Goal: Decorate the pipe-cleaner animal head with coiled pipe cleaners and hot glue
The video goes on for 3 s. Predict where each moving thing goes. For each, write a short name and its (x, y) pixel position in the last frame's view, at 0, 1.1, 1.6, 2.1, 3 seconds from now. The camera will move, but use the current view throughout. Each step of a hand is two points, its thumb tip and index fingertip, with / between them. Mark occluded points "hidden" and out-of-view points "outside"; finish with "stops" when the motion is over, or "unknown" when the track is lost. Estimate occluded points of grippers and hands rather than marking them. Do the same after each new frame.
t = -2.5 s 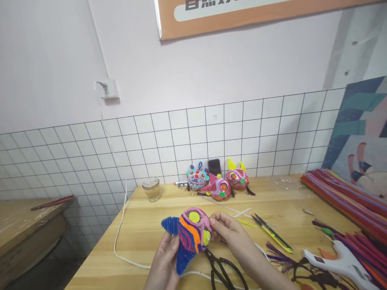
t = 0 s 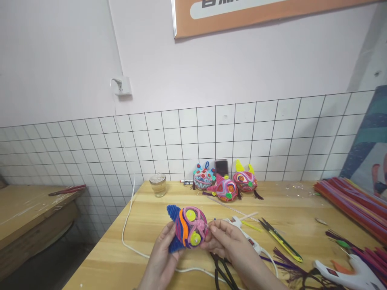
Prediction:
pipe-cleaner animal head with blue ears: (190, 226) (190, 227) (182, 235) (184, 237) (188, 230)
left hand: (180, 226)/(179, 221) (180, 224)/(181, 219) (173, 219)/(174, 221) (170, 218)/(181, 221) (176, 221)/(184, 218)
right hand: (208, 225)/(210, 234) (206, 227)/(209, 236) (192, 257)/(197, 265) (189, 261)/(196, 269) (192, 254)/(200, 264)

